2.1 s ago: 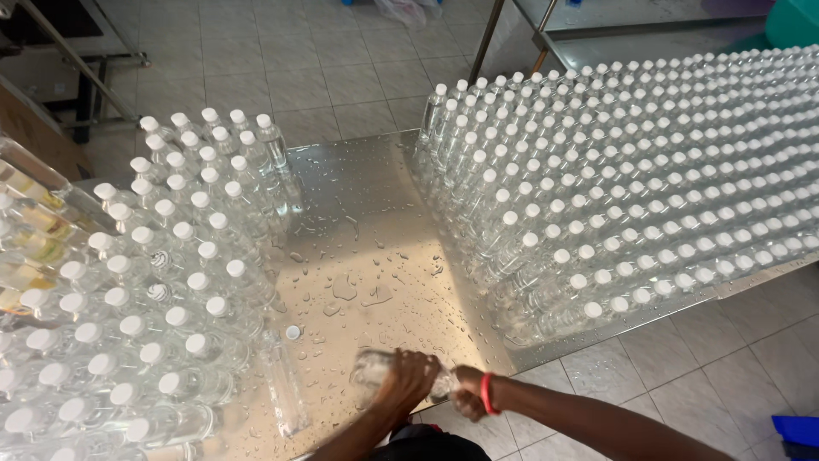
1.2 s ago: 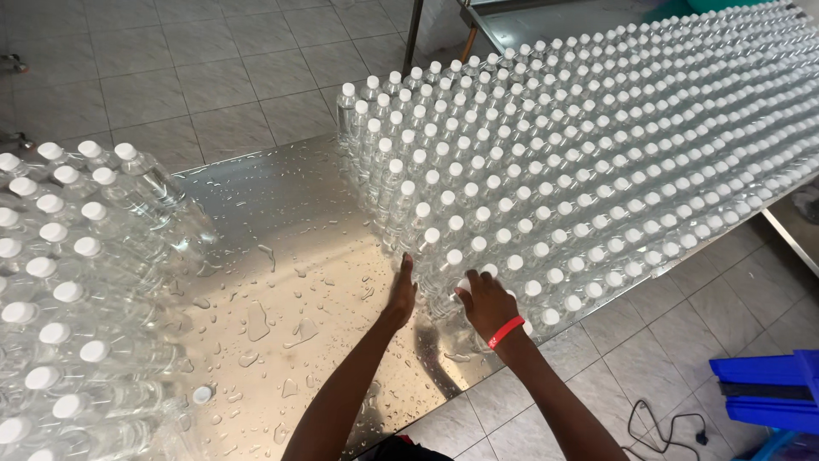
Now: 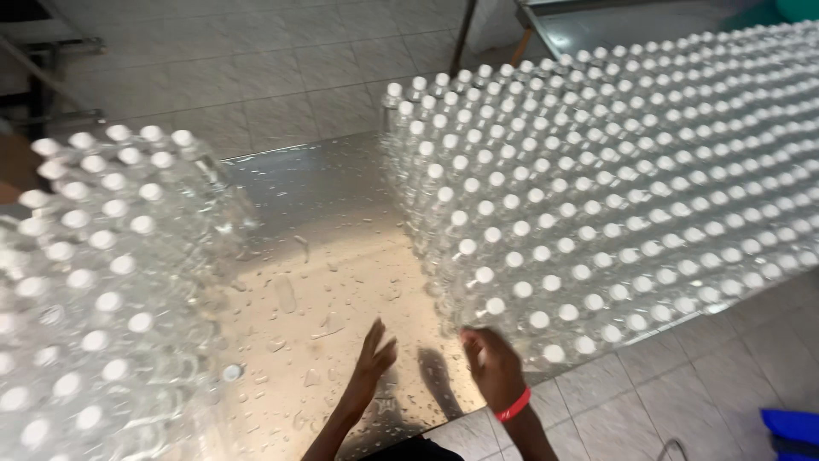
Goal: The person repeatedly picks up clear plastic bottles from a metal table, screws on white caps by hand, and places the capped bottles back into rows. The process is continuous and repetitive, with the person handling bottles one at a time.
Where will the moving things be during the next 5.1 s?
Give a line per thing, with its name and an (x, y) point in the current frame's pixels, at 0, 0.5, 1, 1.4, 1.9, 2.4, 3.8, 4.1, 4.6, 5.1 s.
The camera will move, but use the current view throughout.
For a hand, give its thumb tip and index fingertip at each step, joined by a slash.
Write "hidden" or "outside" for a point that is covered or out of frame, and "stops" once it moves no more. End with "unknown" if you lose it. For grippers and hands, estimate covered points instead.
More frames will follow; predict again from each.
clear bottle with white cap: hidden hidden outside outside (334, 364) (312, 383) outside outside outside outside
left hand: (397, 359)/(384, 328) outside outside outside outside/(260, 446) (277, 457)/(274, 433) outside outside outside outside/(353, 441)
right hand: (467, 347)/(463, 343) outside outside outside (327, 373)/(342, 365) (314, 396)/(321, 389) outside/(305, 459) outside (368, 453)/(391, 456) (391, 421)/(402, 456)

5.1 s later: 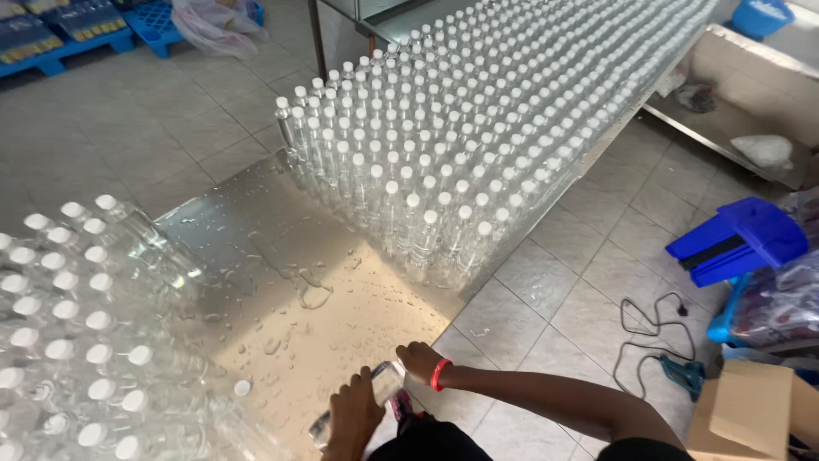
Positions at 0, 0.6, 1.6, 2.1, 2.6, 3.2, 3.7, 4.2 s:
clear bottle with white cap: (358, 401) (391, 383) hidden hidden hidden (438, 259) stops
clear bottle with white cap: hidden hidden hidden outside outside (280, 381) (277, 383) (257, 392)
left hand: (379, 408)/(370, 383) (400, 395)/(404, 365) outside outside outside (302, 366)/(305, 371) (297, 371)/(303, 371) (302, 386)/(283, 377)
right hand: (393, 347)/(413, 367) (433, 370)/(433, 359) (441, 277)/(445, 247) outside outside (410, 381)/(403, 373) (377, 355)/(372, 354) (334, 365)/(317, 345)

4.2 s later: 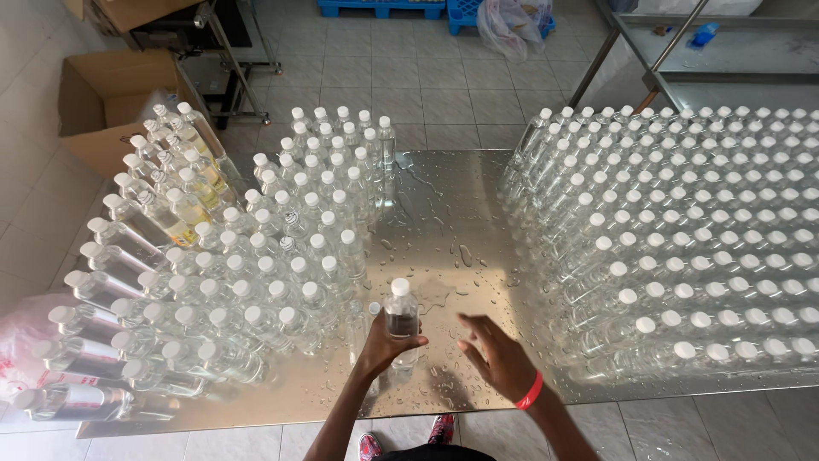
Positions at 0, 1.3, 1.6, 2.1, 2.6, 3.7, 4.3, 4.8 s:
clear bottle with white cap: (402, 325) (448, 398) (451, 388) (444, 424) (533, 384) (618, 365) stops
clear bottle with white cap: (352, 261) (352, 261) (352, 261) (352, 261) (352, 261) (352, 261) (349, 260) (428, 278)
empty uncapped clear bottle: (358, 343) (358, 343) (358, 343) (358, 343) (358, 343) (325, 358) (276, 387) (261, 393)
left hand: (428, 347)/(416, 329) (449, 441)/(454, 411) (473, 420)/(461, 380) (461, 458)/(477, 439) (543, 416)/(545, 373) (334, 389)/(311, 360) (276, 416)/(256, 390) (286, 414)/(264, 389)
right hand: (463, 352)/(460, 325) (466, 408)/(484, 380) (495, 362)/(507, 377) (499, 386)/(516, 401) (564, 391)/(566, 387) (512, 362)/(521, 341) (335, 266)/(333, 235) (429, 273)/(437, 257)

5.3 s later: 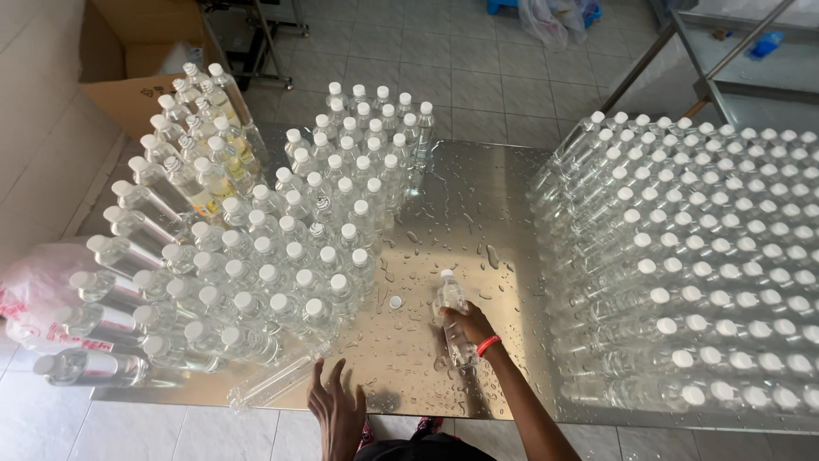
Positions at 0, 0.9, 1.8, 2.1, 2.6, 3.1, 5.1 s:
clear bottle with white cap: (454, 319) (449, 326) (437, 325) (431, 336) (400, 343) (416, 366) (421, 397)
left hand: (361, 395)/(343, 365) (382, 400)/(371, 369) (403, 353)/(384, 321) (407, 357)/(395, 337) (427, 364)/(417, 336) (430, 403)/(422, 360) (445, 415)/(451, 386)
right hand: (440, 317)/(449, 313) (436, 330)/(439, 305) (423, 322)/(425, 311) (416, 334)/(423, 326) (444, 357)/(436, 329) (441, 373)/(437, 351) (490, 381)/(495, 401)

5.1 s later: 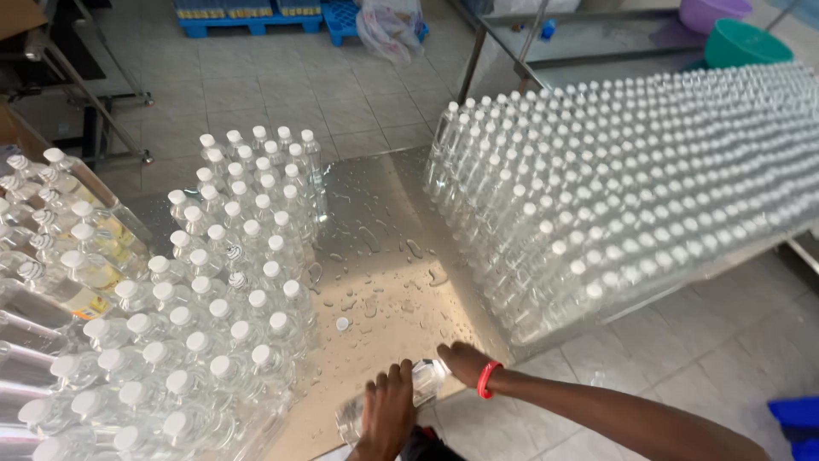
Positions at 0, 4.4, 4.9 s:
clear bottle with white cap: (301, 312) (385, 308) (329, 346)
right hand: (443, 355)/(454, 370) (385, 332)/(376, 318) (337, 404)/(339, 354)

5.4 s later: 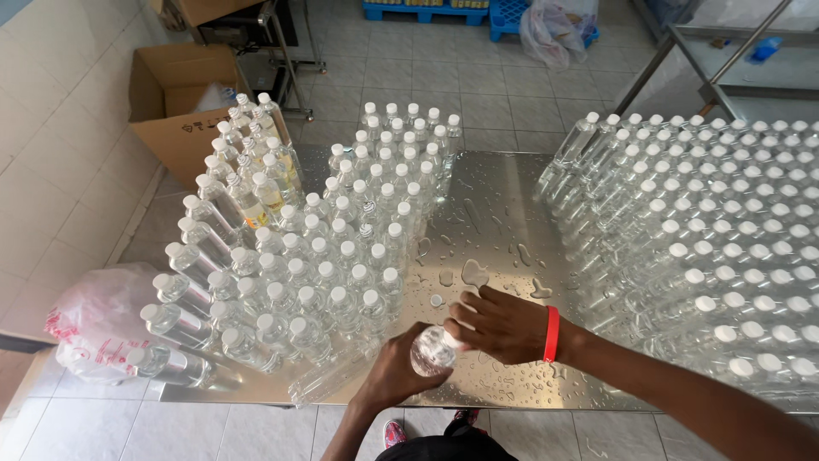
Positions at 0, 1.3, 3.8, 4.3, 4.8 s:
clear bottle with white cap: (434, 350) (425, 377) hidden hidden hidden
clear bottle with white cap: (390, 298) (390, 298) (449, 264) (428, 302) (457, 327)
left hand: (451, 382)/(438, 341) (455, 399)/(448, 356) unknown
right hand: (463, 353)/(452, 336) (474, 346)/(484, 352) (437, 293)/(431, 268) (428, 318)/(422, 308) (454, 325)/(448, 330)

